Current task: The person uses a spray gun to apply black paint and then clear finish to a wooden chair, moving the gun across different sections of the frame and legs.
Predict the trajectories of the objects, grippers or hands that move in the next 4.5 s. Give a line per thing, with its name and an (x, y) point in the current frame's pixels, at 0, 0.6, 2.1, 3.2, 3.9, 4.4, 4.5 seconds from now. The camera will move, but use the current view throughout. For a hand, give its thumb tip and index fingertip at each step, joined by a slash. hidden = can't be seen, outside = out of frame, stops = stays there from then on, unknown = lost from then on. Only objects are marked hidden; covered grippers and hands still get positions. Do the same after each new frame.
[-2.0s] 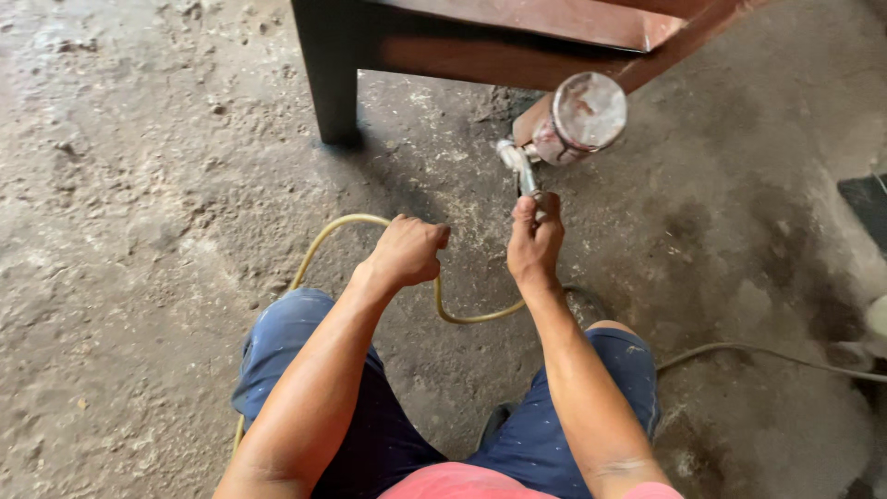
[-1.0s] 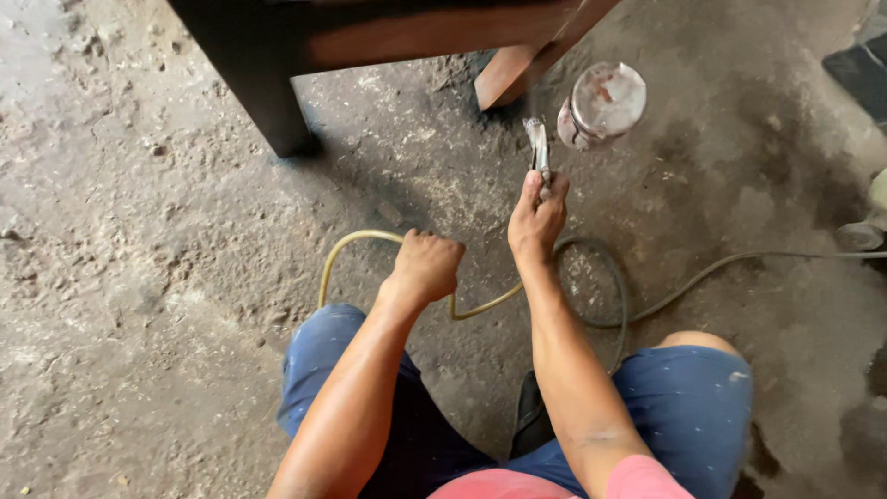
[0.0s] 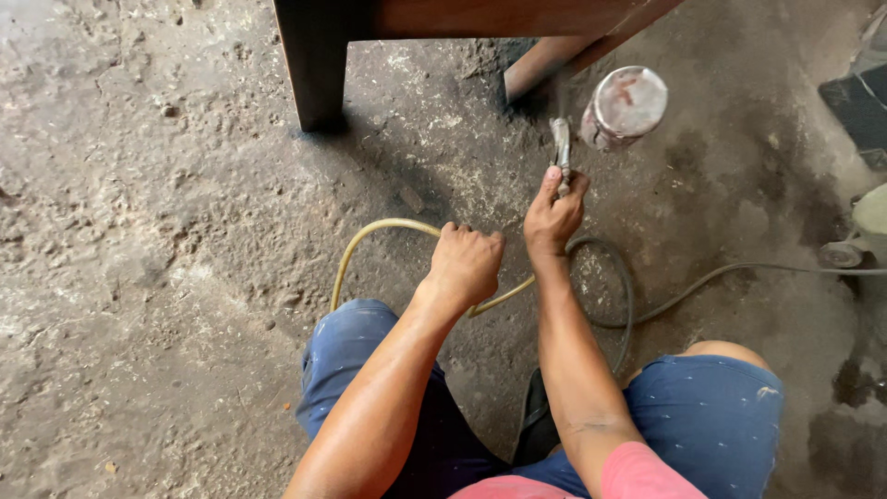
metal spray gun with paint cup: (582, 133) (553, 125) (539, 113) (573, 100) (541, 141) (506, 150) (471, 145)
yellow air hose: (450, 241) (441, 231) (428, 223) (427, 224) (466, 255) (463, 257) (459, 263)
left hand: (480, 265)/(487, 257) (473, 253)/(478, 246) (471, 249)/(473, 235) (467, 251)/(470, 238) (466, 240)/(471, 234) (470, 260)/(469, 260) (458, 268)/(457, 270)
right hand: (554, 168)/(560, 177) (533, 154)/(541, 165) (518, 142)/(529, 150) (544, 137)/(547, 141) (522, 187)/(526, 186) (511, 192)/(504, 202) (487, 193)/(480, 192)

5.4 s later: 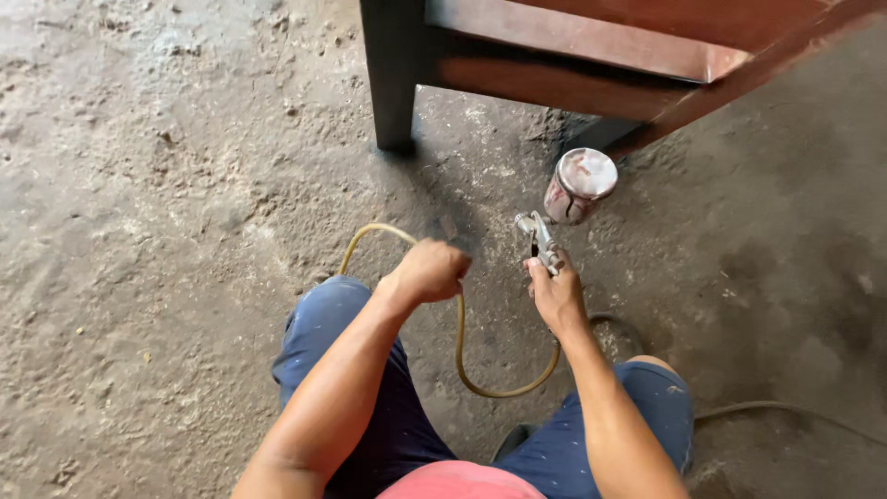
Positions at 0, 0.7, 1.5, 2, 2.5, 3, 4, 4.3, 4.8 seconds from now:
metal spray gun with paint cup: (553, 218) (526, 209) (521, 220) (708, 199) (574, 175) (511, 163) (540, 169) (483, 162) (659, 189)
yellow air hose: (456, 284) (468, 285) (499, 285) (471, 292) (433, 269) (431, 277) (431, 274) (432, 273) (456, 268)
left hand: (456, 290)/(455, 280) (493, 244)/(493, 215) (523, 261)/(528, 241) (470, 298)/(464, 281) (427, 256)/(427, 253) (425, 262)/(431, 261) (428, 257)/(438, 251) (427, 254)/(439, 248) (451, 261)/(452, 248)
right hand: (533, 261)/(534, 258) (507, 256)/(514, 247) (520, 271)/(523, 257) (666, 225)/(646, 224) (550, 215)/(542, 221) (494, 214)/(490, 217) (519, 214)/(512, 220) (475, 219)/(478, 216) (621, 222)/(610, 227)

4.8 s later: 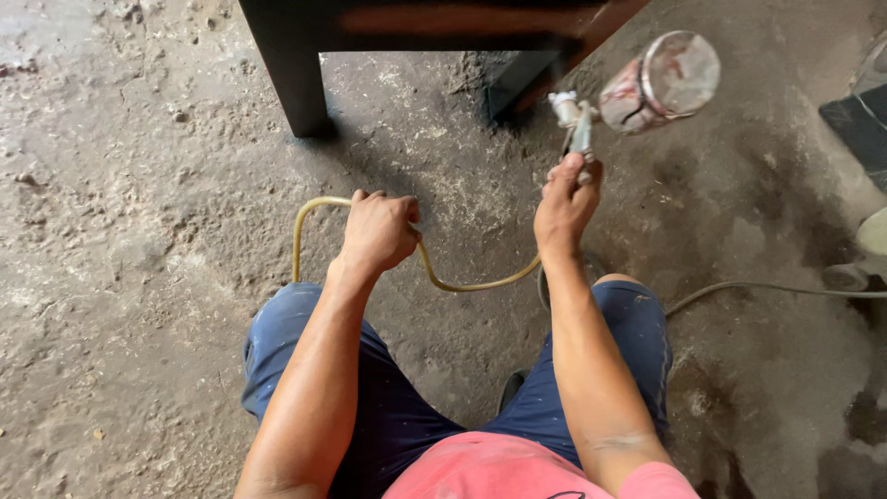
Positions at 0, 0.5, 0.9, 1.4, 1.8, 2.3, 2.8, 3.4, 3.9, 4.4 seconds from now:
metal spray gun with paint cup: (601, 114) (501, 108) (424, 117) (612, 104) (540, 101) (463, 106) (632, 97) (490, 95) (552, 91) (677, 79)
yellow air hose: (420, 244) (398, 248) (394, 250) (417, 238) (404, 244) (403, 248) (431, 237) (411, 243) (422, 236) (438, 228)
left hand: (413, 238)/(410, 225) (388, 228)/(396, 219) (383, 228)/(392, 220) (412, 234)/(408, 221) (395, 229)/(400, 217) (393, 232)/(399, 220) (422, 228)/(419, 214) (399, 228)/(407, 216) (413, 227)/(414, 214) (435, 224)/(431, 209)
right hand: (573, 156)/(562, 164) (491, 163)/(481, 171) (428, 183)/(428, 176) (584, 144)/(572, 153) (525, 156)/(512, 163) (463, 174)/(454, 177) (600, 140)/(588, 151) (479, 162)/(471, 164) (533, 155)/(523, 158) (639, 120)/(623, 127)

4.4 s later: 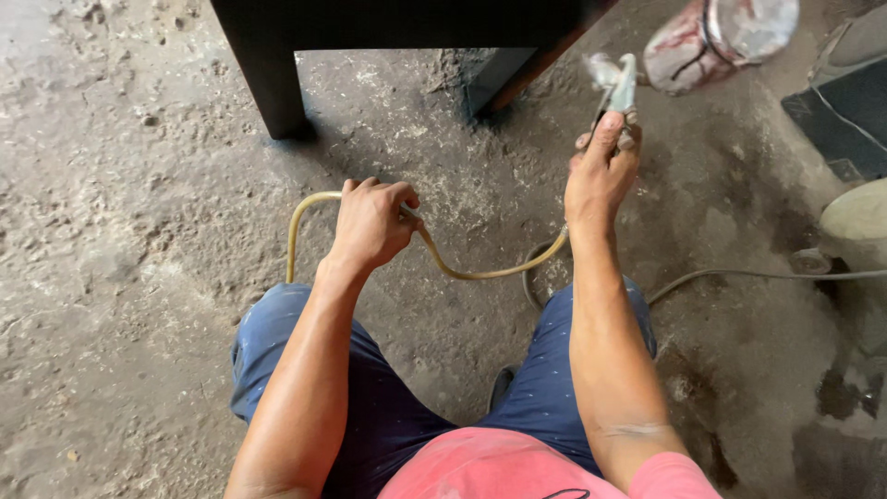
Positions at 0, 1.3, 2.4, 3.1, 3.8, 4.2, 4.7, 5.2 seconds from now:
metal spray gun with paint cup: (646, 75) (633, 11) (615, 57) (620, 37) (446, 20) (474, 30) (466, 42) outside
yellow air hose: (420, 227) (439, 229) (441, 237) (446, 236) (417, 240) (437, 254) (433, 267) (441, 264)
left hand: (416, 224)/(412, 209) (439, 231)/(432, 218) (437, 235)/(435, 222) (443, 237)/(439, 225) (416, 242)/(412, 230) (439, 258)/(431, 248) (430, 265)/(425, 256) (447, 269)/(437, 259)
right hand: (611, 115)/(597, 123) (638, 38)/(607, 85) (573, 111)/(582, 118) (591, 87)/(597, 102) (475, 95)/(455, 92) (511, 96)/(483, 100) (495, 130)/(464, 124) (559, 74)/(513, 71)

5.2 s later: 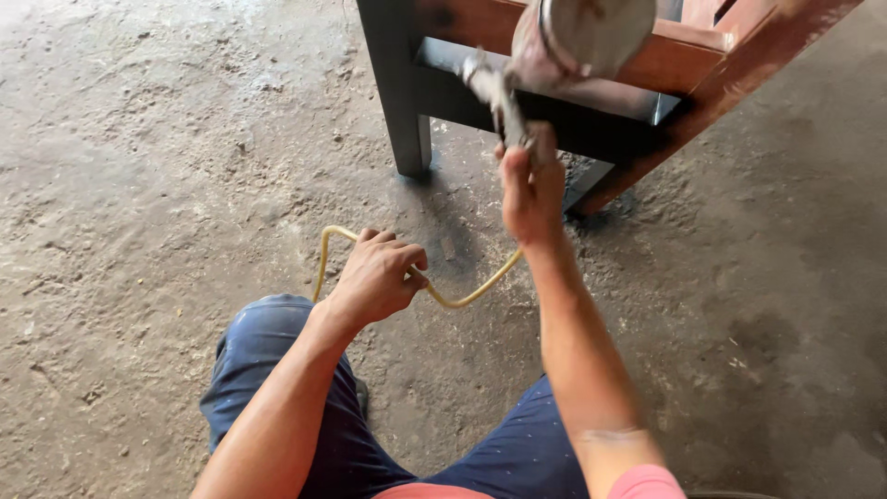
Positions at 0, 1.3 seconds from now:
metal spray gun with paint cup: (520, 78) (545, 8)
yellow air hose: (420, 277) (413, 239)
left hand: (423, 284)/(418, 272) (409, 232)/(405, 226)
right hand: (519, 151)/(508, 148) (503, 107)/(516, 113)

